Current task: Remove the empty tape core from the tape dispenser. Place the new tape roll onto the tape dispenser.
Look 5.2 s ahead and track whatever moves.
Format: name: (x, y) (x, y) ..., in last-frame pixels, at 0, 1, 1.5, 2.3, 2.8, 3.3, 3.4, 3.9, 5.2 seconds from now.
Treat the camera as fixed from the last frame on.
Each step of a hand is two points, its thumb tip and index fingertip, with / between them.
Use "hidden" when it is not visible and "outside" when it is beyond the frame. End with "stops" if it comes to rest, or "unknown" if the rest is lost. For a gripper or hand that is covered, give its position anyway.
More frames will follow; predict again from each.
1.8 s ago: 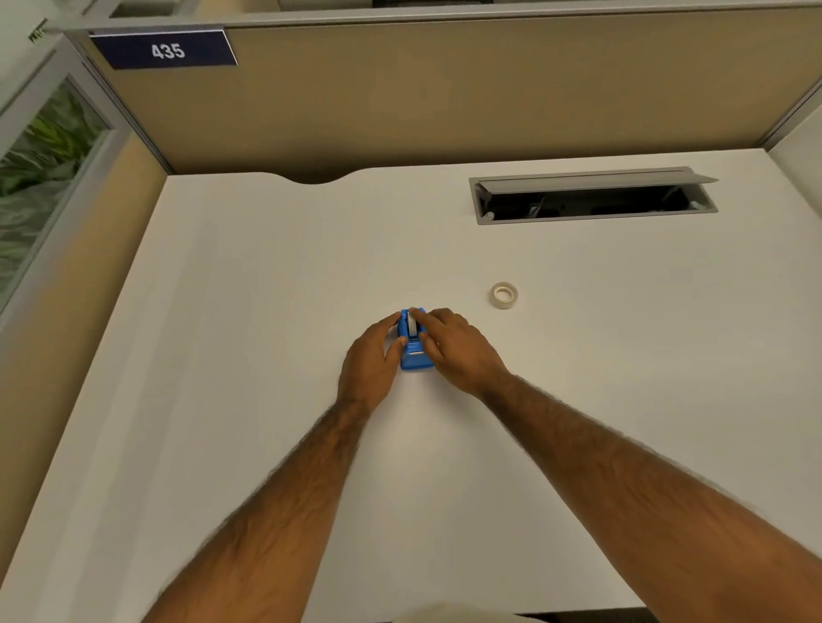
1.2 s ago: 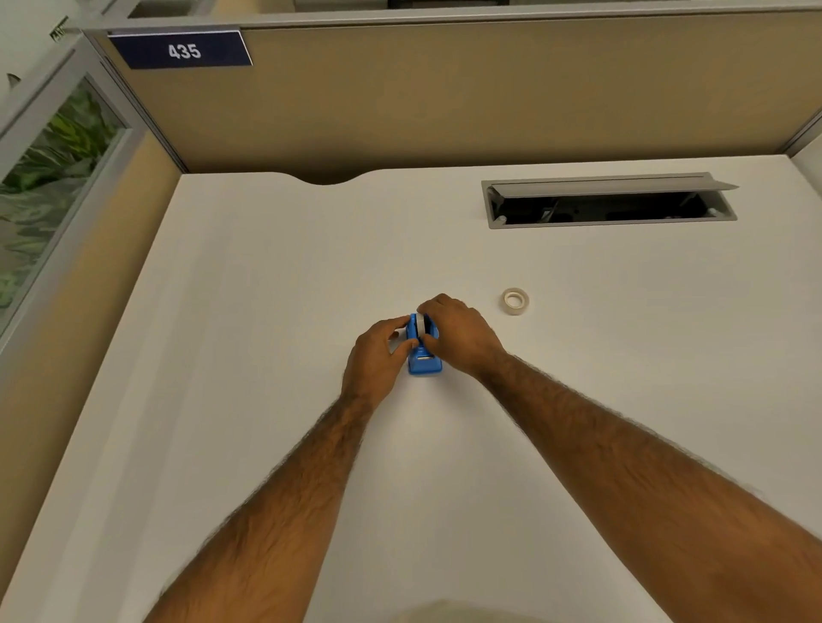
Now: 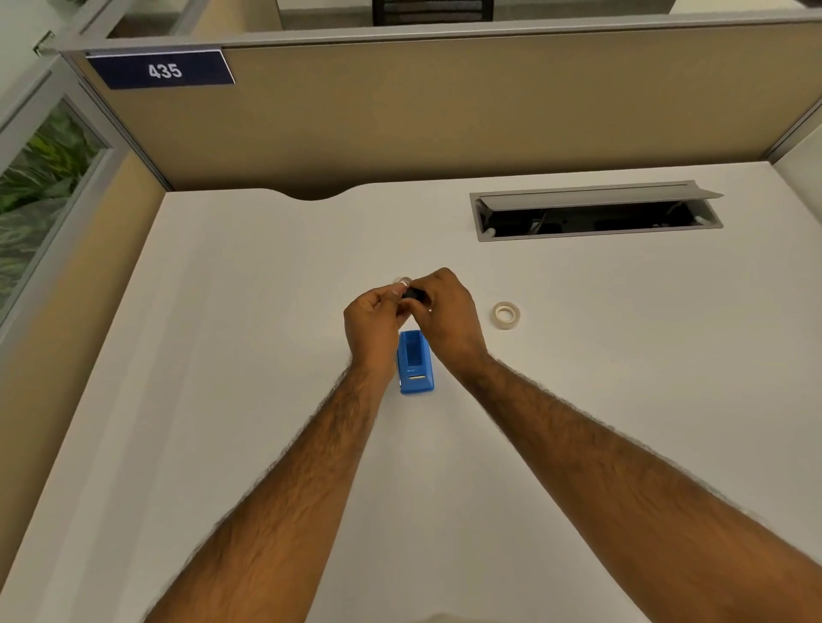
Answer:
full clear tape roll: (505, 315) (505, 315) (505, 315) (505, 315) (502, 315) (499, 315) (497, 314) (446, 314) (414, 322)
small black spindle: (416, 295) (432, 313) (411, 325) (412, 332) (401, 326) (405, 322) (405, 321) (405, 322) hidden
left hand: (399, 288)/(403, 285) (386, 273)/(382, 282) (400, 313)/(406, 326) (406, 323)/(408, 324) (397, 329)/(395, 325) (400, 324)/(399, 320) (400, 324)/(399, 319) (400, 326)/(399, 316) (404, 323)/(404, 312)
right hand: (409, 296)/(411, 291) (423, 315)/(426, 310) (421, 330)/(411, 309) (419, 334)/(412, 320) (487, 312)/(501, 295) (492, 325)/(499, 307) (488, 319)/(494, 303) (438, 325)/(442, 296) (414, 338)/(410, 302)

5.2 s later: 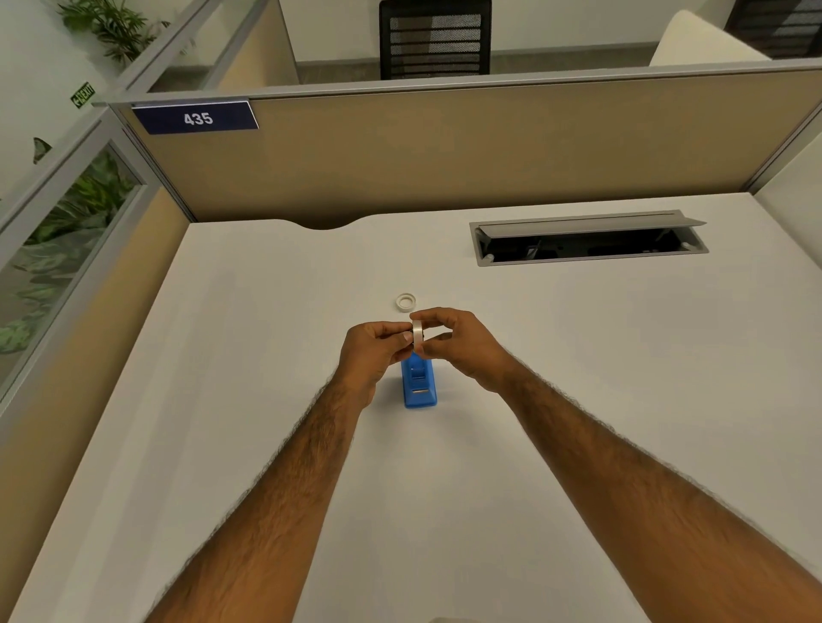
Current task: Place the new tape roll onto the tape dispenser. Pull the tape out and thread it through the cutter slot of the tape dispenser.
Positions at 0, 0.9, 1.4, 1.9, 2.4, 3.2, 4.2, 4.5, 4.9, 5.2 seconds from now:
full clear tape roll: (417, 337) (416, 352) stops
left hand: (408, 338)/(408, 328) (404, 352)/(401, 340) (396, 374)/(391, 353) (403, 376)/(395, 356) (406, 378)/(402, 341) (417, 371)/(409, 346) stops
right hand: (417, 351)/(414, 319) (419, 369)/(413, 341) (418, 370)/(414, 342) (416, 375)/(412, 347) (415, 371)/(418, 341) (415, 354)/(417, 347) stops

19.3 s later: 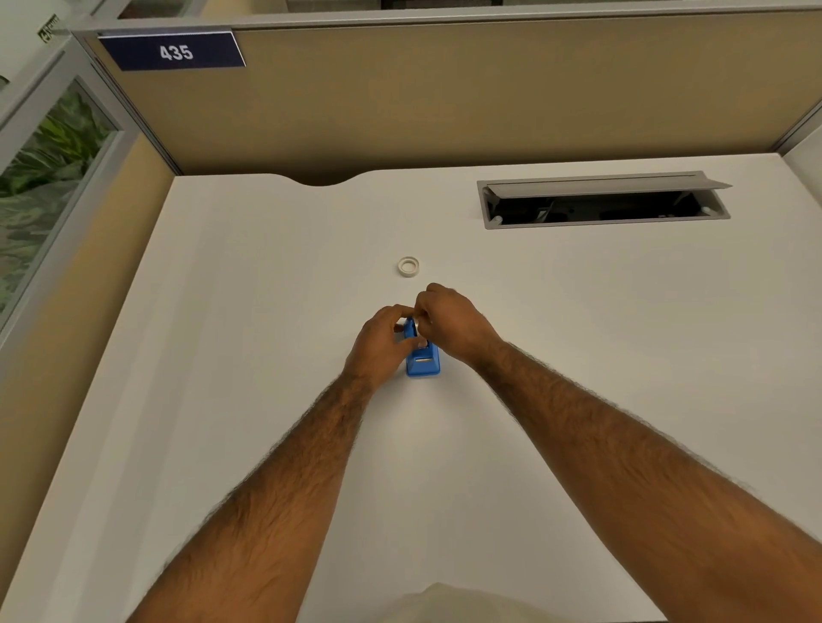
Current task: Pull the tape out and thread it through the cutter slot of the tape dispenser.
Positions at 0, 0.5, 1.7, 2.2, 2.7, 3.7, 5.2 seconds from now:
left hand: (424, 341)/(414, 318) (408, 339)/(414, 313) (421, 341)/(414, 315) stops
right hand: (424, 313)/(426, 319) (436, 327)/(434, 333) (429, 324)/(422, 321) (421, 328)/(426, 329) (420, 315)/(425, 324) (422, 327)/(428, 328) (426, 323)/(428, 329)

